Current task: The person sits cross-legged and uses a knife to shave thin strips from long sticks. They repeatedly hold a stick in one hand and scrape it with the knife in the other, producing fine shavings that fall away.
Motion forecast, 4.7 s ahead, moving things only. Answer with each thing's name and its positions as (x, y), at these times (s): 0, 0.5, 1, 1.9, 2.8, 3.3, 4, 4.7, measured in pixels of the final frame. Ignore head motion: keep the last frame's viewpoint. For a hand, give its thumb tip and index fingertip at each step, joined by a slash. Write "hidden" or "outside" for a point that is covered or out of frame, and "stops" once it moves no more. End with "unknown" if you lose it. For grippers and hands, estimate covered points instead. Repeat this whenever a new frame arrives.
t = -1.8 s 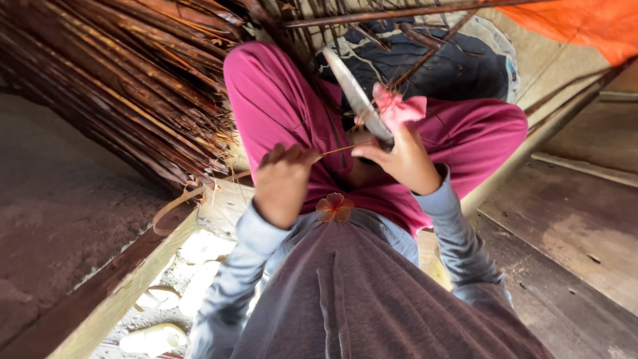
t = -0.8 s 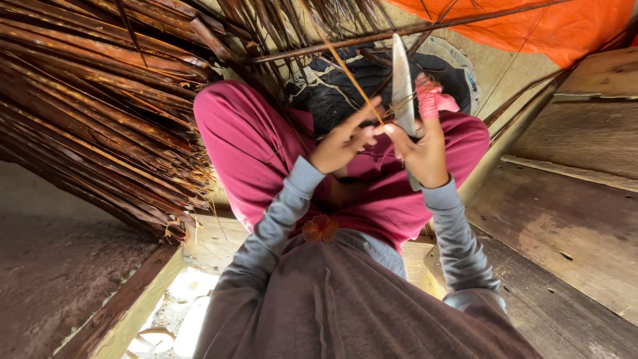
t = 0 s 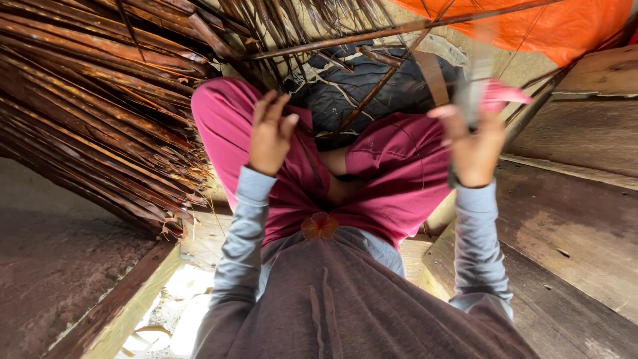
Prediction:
knife: (471, 100) (526, 106) (503, 113) (330, 139) (321, 162) (324, 177) (318, 178) (316, 176)
narrow dried palm leaf strip: (431, 72) (550, 84) (537, 89) (519, 97) stops
long dried palm leaf with thin midrib: hidden hidden hidden (44, 56) (392, 15) (337, 18) (403, 70) (406, 86)
left hand: (294, 118)/(286, 99) (182, 156)/(184, 149) (176, 64)/(179, 50) (172, 177)/(172, 173) (296, 170)/(292, 145) (285, 157)/(297, 162) (298, 174)/(299, 178) (297, 177)/(300, 173)
right hand: (443, 111)/(446, 105) (503, 108)/(537, 100) (486, 123)/(516, 109) (334, 150)/(343, 119) (322, 168)/(319, 126) (334, 188)/(323, 136) (326, 188)/(312, 154) (319, 180)/(308, 151)

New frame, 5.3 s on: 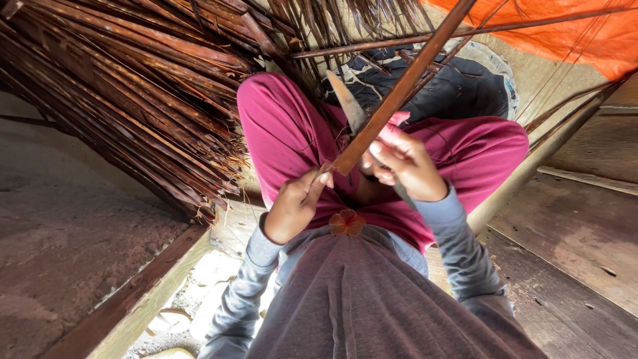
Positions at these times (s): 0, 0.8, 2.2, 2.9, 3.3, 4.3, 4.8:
knife: (367, 138) (341, 161) (363, 148) (402, 113) (448, 68) (510, 35) (557, 10)
long dried palm leaf with thin midrib: (411, 75) (439, 31) (405, 86) (379, 111) (376, 115) (367, 118) (355, 109)
left hand: (324, 177)/(330, 185) (324, 177)/(328, 183) (289, 196)/(295, 191) (253, 215)/(262, 213) (248, 223)/(258, 220) (221, 236)/(231, 226) (200, 243)/(206, 231)
right hand: (372, 150)/(365, 122) (352, 171)/(344, 144) (363, 153)/(367, 121) (402, 116)/(404, 91) (445, 76)/(447, 57) (505, 19)/(512, 24) outside

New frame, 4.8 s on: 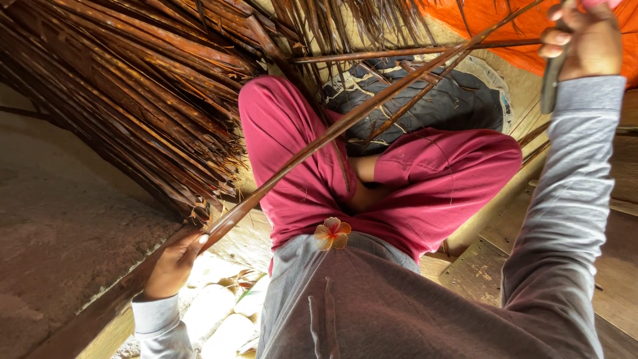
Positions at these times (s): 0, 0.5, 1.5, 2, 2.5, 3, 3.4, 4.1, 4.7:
knife: (560, 30) (601, 62) (391, 104) (374, 131) (368, 147) (350, 169) (364, 149) (349, 160) (377, 147)
long dried palm leaf with thin midrib: (359, 115) (333, 71) (430, 45) (404, 80) (419, 92) (411, 99) (405, 102) (356, 88) (390, 108)
left hand: (199, 243)/(206, 231) (286, 161)/(294, 150) (361, 102)/(368, 80) (328, 167)/(338, 161) (330, 176)/(334, 158) (326, 178)/(330, 171) (307, 187)/(312, 178) (301, 171)/(309, 185) (293, 188)/(296, 207)
right hand: (561, 5)/(572, 8) (637, 20)/(608, 30) (392, 114)/(397, 80) (378, 143)/(378, 110) (372, 157)/(370, 122) (355, 177)/(349, 147) (373, 161)/(370, 131) (362, 170)/(356, 133) (383, 156)/(379, 122)

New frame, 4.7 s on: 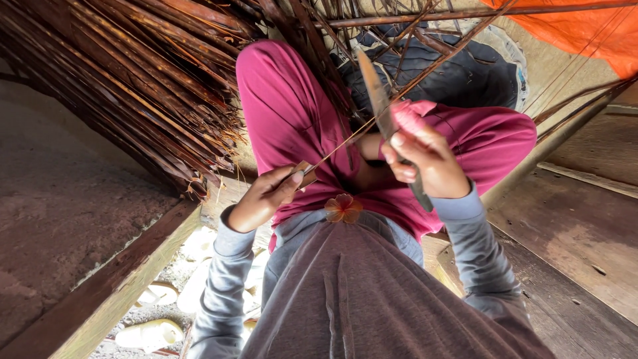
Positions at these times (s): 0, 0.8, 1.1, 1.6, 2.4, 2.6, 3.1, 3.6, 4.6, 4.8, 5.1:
knife: (390, 132) (355, 158) (378, 136) (409, 120) (361, 157) (375, 148) (420, 115) (467, 84) (459, 64) (382, 115) (351, 148)
long dried palm leaf with thin midrib: (409, 90) (408, 93) (410, 86) (414, 89) (426, 109) (431, 104) (429, 105) (401, 113) (314, 129) (306, 107) (376, 86)
left hand: (299, 175)/(302, 195) (311, 166)/(310, 181) (301, 169)/(303, 162) (292, 171)/(294, 151) (306, 172)/(321, 163) (301, 177)/(314, 170) (281, 181)/(295, 175) (246, 194)/(253, 183) (244, 209)/(254, 207) (265, 184)/(274, 182) (327, 143)/(339, 148)
right hand: (397, 141)/(393, 104) (367, 163)/(358, 131) (384, 141)/(379, 109) (411, 129)/(413, 92) (369, 167)/(363, 132) (382, 160)/(378, 125) (423, 131)/(424, 95) (468, 102)/(464, 67) (454, 75)/(458, 37) (396, 133)/(388, 101) (356, 161)/(353, 122)

